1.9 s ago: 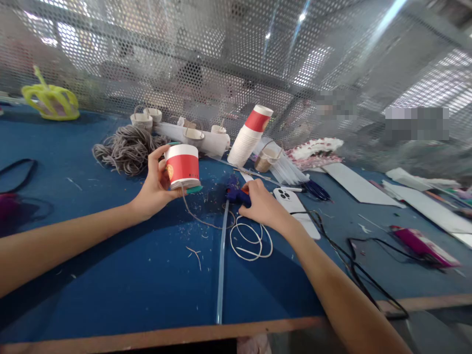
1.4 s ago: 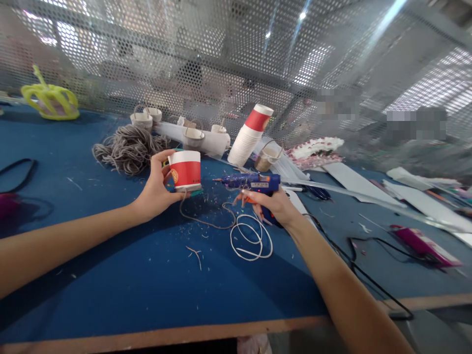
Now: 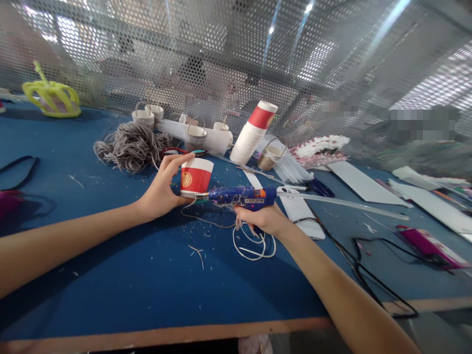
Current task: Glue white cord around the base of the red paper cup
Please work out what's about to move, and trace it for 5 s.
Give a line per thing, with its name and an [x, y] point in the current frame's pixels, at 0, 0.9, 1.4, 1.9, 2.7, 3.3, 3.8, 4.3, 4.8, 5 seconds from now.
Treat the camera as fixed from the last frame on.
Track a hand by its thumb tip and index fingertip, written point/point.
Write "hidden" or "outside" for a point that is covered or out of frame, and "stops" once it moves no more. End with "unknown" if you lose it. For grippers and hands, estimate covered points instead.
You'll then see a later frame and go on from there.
red and white paper cup: [196, 177] [197, 176] [197, 175] [197, 174] [195, 172] [194, 169] stops
blue hot glue gun: [245, 198] [246, 197] [248, 196] [251, 195] [254, 193] [255, 193] stops
left hand: [193, 197]/[195, 155] [192, 198]/[192, 156] [194, 197]/[190, 156] [194, 197]/[188, 156] [193, 195]/[184, 154] [193, 194]/[183, 153] stops
right hand: [232, 210]/[239, 215] [236, 210]/[245, 214] [236, 211]/[246, 216] [239, 209]/[248, 215] [244, 209]/[250, 214] [244, 208]/[255, 216] stops

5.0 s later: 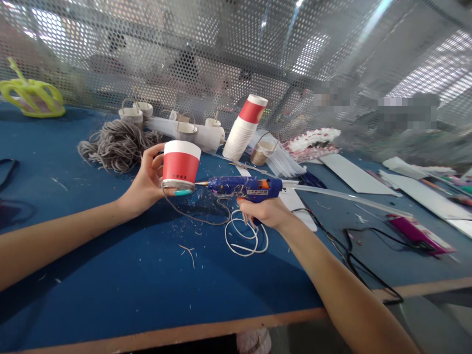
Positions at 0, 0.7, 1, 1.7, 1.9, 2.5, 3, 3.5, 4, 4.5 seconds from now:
red and white paper cup: [181, 164] [183, 165] [182, 165] [181, 164] [182, 164] [183, 168] [179, 164] [180, 167] [180, 170] [187, 178]
blue hot glue gun: [247, 187] [246, 188] [245, 188] [245, 188] [246, 188] [246, 182] [231, 188] [222, 178] stops
long whitish cord: [229, 222] [229, 222] [229, 222] [229, 222] [229, 222] [229, 222] [229, 222] [181, 204] [213, 187] [220, 187]
right hand: [236, 206]/[246, 211] [235, 206]/[245, 210] [237, 206]/[246, 210] [235, 204]/[245, 211] [236, 205]/[244, 212] [231, 189]/[241, 194] [239, 193]/[238, 175] [181, 211]/[203, 200] [215, 182]/[231, 180] [220, 179]/[230, 177]

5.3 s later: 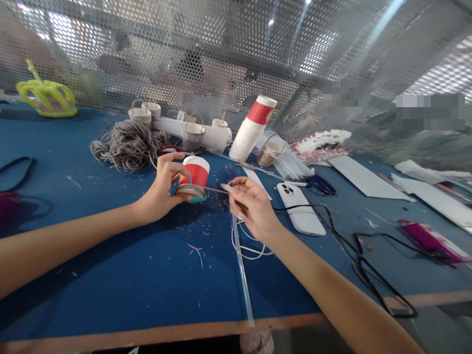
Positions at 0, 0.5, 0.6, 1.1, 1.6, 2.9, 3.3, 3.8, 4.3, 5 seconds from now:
red and white paper cup: [195, 177] [195, 177] [195, 177] [195, 176] [196, 176] [210, 182] stops
long whitish cord: [226, 193] [223, 196] [224, 197] [221, 201] [221, 206] [215, 212] stops
left hand: [189, 194]/[184, 175] [191, 195]/[182, 174] [192, 196]/[182, 174] [192, 193]/[188, 174] [194, 197]/[183, 166] [193, 204]/[179, 193] [192, 202]/[181, 198] [191, 203]/[184, 200] [190, 203]/[184, 202] [191, 204]/[189, 209]
right hand: [227, 187]/[235, 185] [219, 192]/[231, 189] [218, 194]/[230, 190] [216, 196]/[227, 192] [218, 202]/[229, 191] [217, 213]/[209, 199] [218, 213]/[211, 200] [217, 212]/[214, 202] [217, 211]/[216, 206] [217, 211]/[217, 210]

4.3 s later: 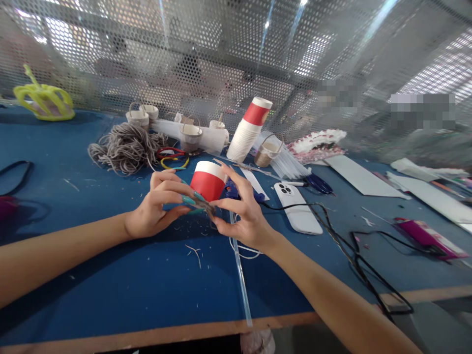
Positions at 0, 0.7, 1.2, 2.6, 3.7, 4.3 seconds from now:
red and white paper cup: [208, 183] [208, 185] [207, 186] [207, 195] stops
long whitish cord: [212, 213] [211, 214] [210, 215] [208, 221] stops
left hand: [187, 204]/[181, 203] [188, 205]/[186, 210] [188, 207]/[189, 214] [197, 221]/[196, 171] stops
right hand: [214, 212]/[213, 206] [214, 211]/[214, 210] [214, 213]/[212, 212] [212, 218]/[221, 199] [212, 221]/[207, 220] [210, 221]/[211, 221]

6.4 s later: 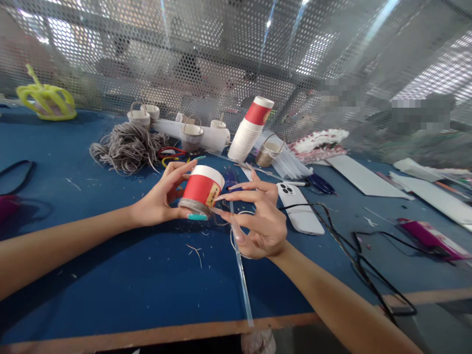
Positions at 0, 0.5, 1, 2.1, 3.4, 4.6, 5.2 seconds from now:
red and white paper cup: [202, 191] [199, 183] [200, 185] [190, 170] [188, 170] [193, 175] [192, 173]
blue hot glue gun: [233, 185] [233, 185] [233, 185] [233, 185] [257, 168] [243, 194] [246, 192]
long whitish cord: [215, 214] [234, 211] stops
left hand: [194, 216]/[199, 161] [192, 210]/[194, 155] [195, 213]/[190, 164] [193, 195]/[179, 154] [193, 191]/[177, 149] [190, 194]/[183, 150] [191, 193]/[181, 151]
right hand: [232, 224]/[222, 222] [256, 197]/[254, 217] [218, 221]/[228, 171] [240, 191]/[247, 161] [249, 170]/[246, 179] [226, 207]/[235, 212] [230, 205]/[241, 210]

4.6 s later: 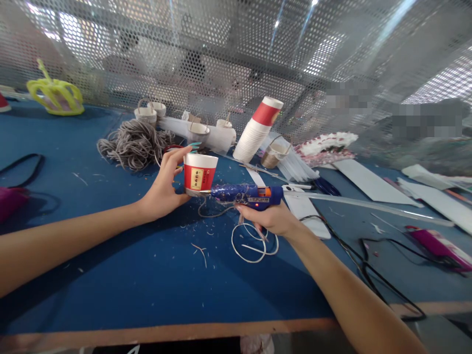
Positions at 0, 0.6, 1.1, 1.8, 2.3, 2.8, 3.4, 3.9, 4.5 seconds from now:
red and white paper cup: [200, 174] [199, 172] [196, 170] stops
blue hot glue gun: [251, 196] [255, 194] [257, 191] [259, 188] [259, 188] [260, 189] [267, 184] [252, 183] [243, 196]
left hand: [196, 193]/[192, 149] [197, 193]/[189, 150] [197, 192]/[186, 149] [195, 192]/[183, 147] [195, 194]/[182, 147] [196, 194]/[182, 149] stops
right hand: [232, 208]/[242, 214] [237, 206]/[248, 211] [241, 205]/[251, 211] [244, 202]/[256, 209] [243, 201]/[255, 206] [244, 202]/[255, 208] [244, 192]/[253, 199] [241, 188]/[256, 186] [237, 198]/[252, 188]

